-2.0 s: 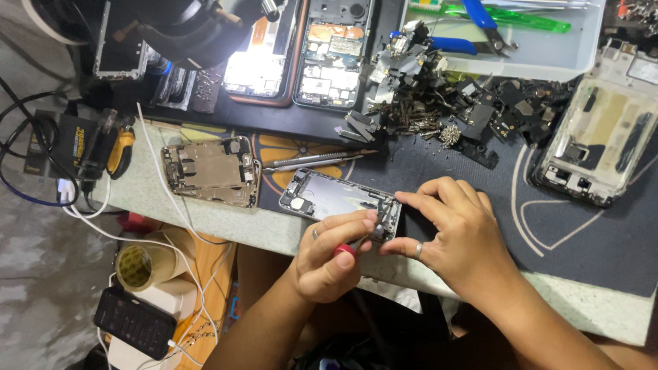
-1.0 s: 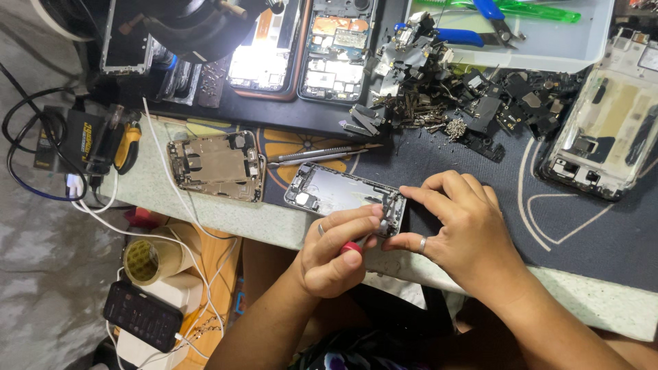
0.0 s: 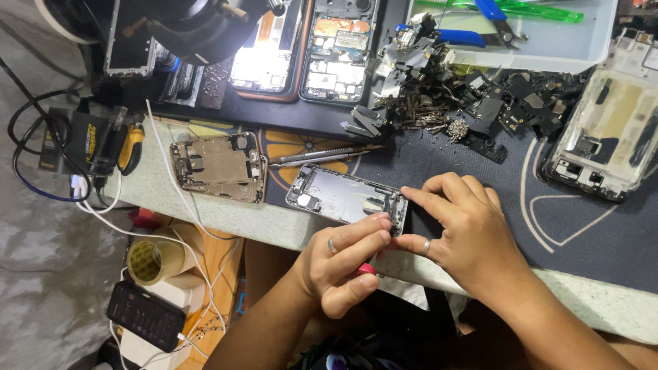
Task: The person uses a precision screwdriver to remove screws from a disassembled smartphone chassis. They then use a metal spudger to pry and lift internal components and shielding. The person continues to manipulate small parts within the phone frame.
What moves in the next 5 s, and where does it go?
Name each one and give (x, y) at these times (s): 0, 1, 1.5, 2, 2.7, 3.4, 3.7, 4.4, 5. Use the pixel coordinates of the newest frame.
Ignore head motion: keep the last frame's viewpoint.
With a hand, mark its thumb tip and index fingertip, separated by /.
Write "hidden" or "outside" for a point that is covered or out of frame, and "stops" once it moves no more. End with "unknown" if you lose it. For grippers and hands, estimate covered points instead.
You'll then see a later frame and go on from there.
red-capped precision screwdriver: (371, 261) (376, 255) (366, 245) (361, 249) (369, 238) (377, 218) (369, 222) (368, 220) (363, 219)
left hand: (386, 260)/(366, 275) (388, 261)/(385, 266) (377, 249)/(378, 248) (366, 254)/(375, 250) (387, 243)/(378, 248) (373, 244)/(386, 223) (371, 239)/(380, 226) (367, 229)/(367, 222) (358, 226)/(353, 227)
right hand: (398, 242)/(407, 194) (397, 238)/(404, 192) (397, 240)/(404, 194) (397, 238)/(405, 194) (395, 240)/(408, 193) (391, 244)/(408, 194) (388, 246)/(405, 194) (385, 250)/(405, 194) (390, 246)/(403, 181)

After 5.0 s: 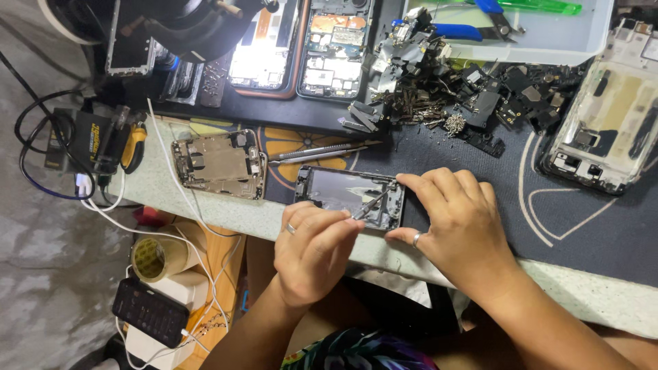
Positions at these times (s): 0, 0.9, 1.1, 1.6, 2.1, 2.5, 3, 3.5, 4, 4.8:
red-capped precision screwdriver: (362, 213) (346, 194) (324, 186) (348, 159) (337, 165) (327, 165) (327, 164) (330, 166) (334, 165) (330, 160)
silver smartphone chassis: (349, 197) (346, 203) (350, 201) (357, 198) (353, 200) (351, 202) (351, 202) (345, 205) (343, 211) (341, 208)
left hand: (357, 220)/(351, 221) (342, 196)/(327, 196) (349, 183)/(310, 162) (359, 162)/(337, 131) (344, 168)/(313, 142) (341, 166)/(308, 143) (341, 167)/(309, 139) (329, 161)/(293, 138) (334, 160)/(296, 135) (345, 161)/(310, 130)
right hand: (389, 241)/(402, 176) (393, 220)/(397, 191) (393, 220)/(403, 180) (394, 219)/(401, 177) (393, 220)/(399, 178) (392, 220)/(391, 189) (393, 220)/(406, 180) (393, 200)/(394, 181) (395, 207)/(391, 194) (391, 206)/(396, 185)

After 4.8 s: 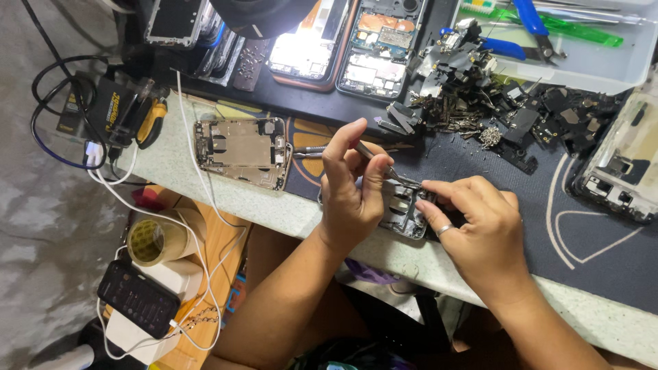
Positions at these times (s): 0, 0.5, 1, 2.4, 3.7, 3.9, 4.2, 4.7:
red-capped precision screwdriver: (371, 156) (375, 158) (358, 131) (415, 170) (381, 188) (383, 189) (383, 188) (307, 184)
small black flex cable piece: (412, 205) (413, 206) (417, 199) (447, 187) (491, 53) (484, 52) (492, 60) hidden
left hand: (383, 159)/(358, 124) (384, 161)/(360, 124) (381, 156)/(391, 149) (434, 208)/(422, 199) (410, 204)/(409, 202) (410, 207)/(408, 205) (409, 207)/(408, 205) (334, 183)/(344, 163)
right hand: (420, 209)/(427, 189) (413, 199)/(416, 190) (429, 189)/(432, 183) (475, 174)/(471, 148) (517, 53)/(511, 39) (496, 66)/(499, 47) (504, 65)/(508, 44) (399, 263)/(424, 187)

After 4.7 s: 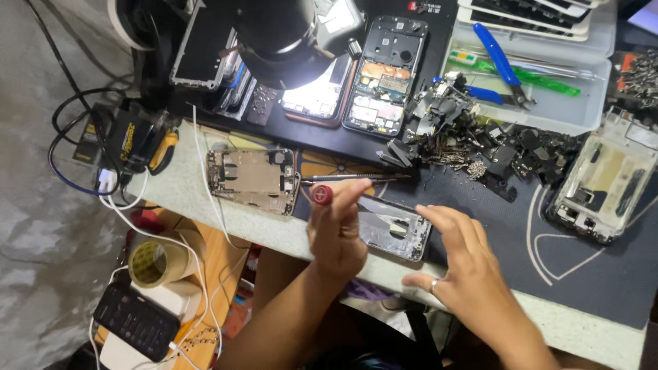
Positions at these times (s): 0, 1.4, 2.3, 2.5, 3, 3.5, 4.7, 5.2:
red-capped precision screwdriver: (321, 202) (336, 218) (367, 236) (367, 236) (370, 236) (384, 228) (395, 221) (394, 211)
silver smartphone chassis: (378, 225) (379, 232) (380, 232) (381, 231) (381, 230) (385, 227) (390, 223) (391, 223)
left hand: (344, 202)/(355, 183) (344, 218)/(334, 197) (367, 240)/(362, 245) (368, 237)/(365, 243) (370, 238)/(367, 244) (383, 237)/(378, 240) (378, 240)/(388, 234) (391, 233)/(395, 229)
right hand: (403, 275)/(425, 204) (422, 254)/(412, 221) (427, 255)/(407, 222) (427, 253)/(406, 221) (427, 252)/(407, 222) (426, 241)/(410, 217) stops

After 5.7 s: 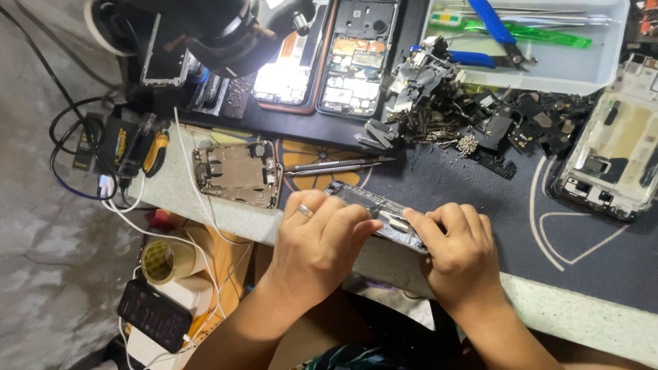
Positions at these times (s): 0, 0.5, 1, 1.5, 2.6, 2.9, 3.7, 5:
red-capped precision screwdriver: (372, 214) (375, 213) (371, 212) (375, 212) (382, 216) (355, 209) stops
left hand: (375, 221)/(366, 213) (370, 222)/(368, 209) (359, 221)/(363, 208) (373, 214)/(369, 207) (370, 221)/(368, 217) (346, 214)/(346, 210) (347, 217)/(347, 211) (345, 220)/(345, 213)
right hand: (427, 237)/(408, 210) (429, 239)/(409, 211) (429, 238)/(409, 211) (416, 235)/(408, 211) (413, 230)/(396, 204) (413, 231)/(394, 207) (403, 234)/(392, 206) (411, 240)/(391, 208)

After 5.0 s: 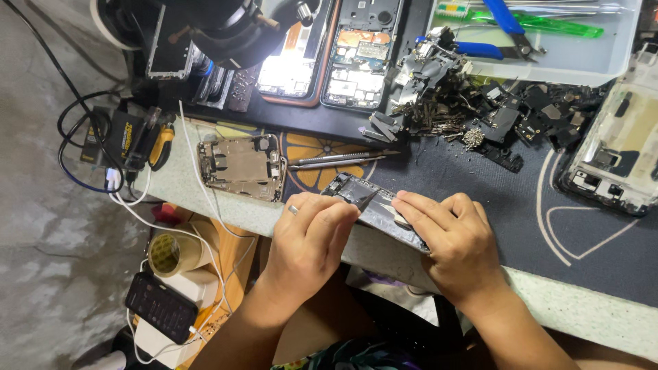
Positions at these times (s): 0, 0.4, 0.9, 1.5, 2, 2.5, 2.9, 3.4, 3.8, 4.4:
left hand: (351, 214)/(350, 206) (347, 224)/(361, 212) (350, 221)/(359, 208) (344, 229)/(359, 218) (351, 218)/(346, 204) (353, 213)/(348, 199) (358, 218)/(355, 202) (357, 222)/(356, 197) (356, 221)/(358, 204) (346, 216)/(343, 203)
right hand: (418, 235)/(397, 202) (412, 235)/(397, 201) (405, 236)/(397, 200) (407, 238)/(398, 201) (423, 237)/(397, 203) (417, 234)/(396, 202) (418, 235)/(397, 204) (422, 235)/(400, 204) (418, 234)/(400, 203) (383, 271)/(410, 202)

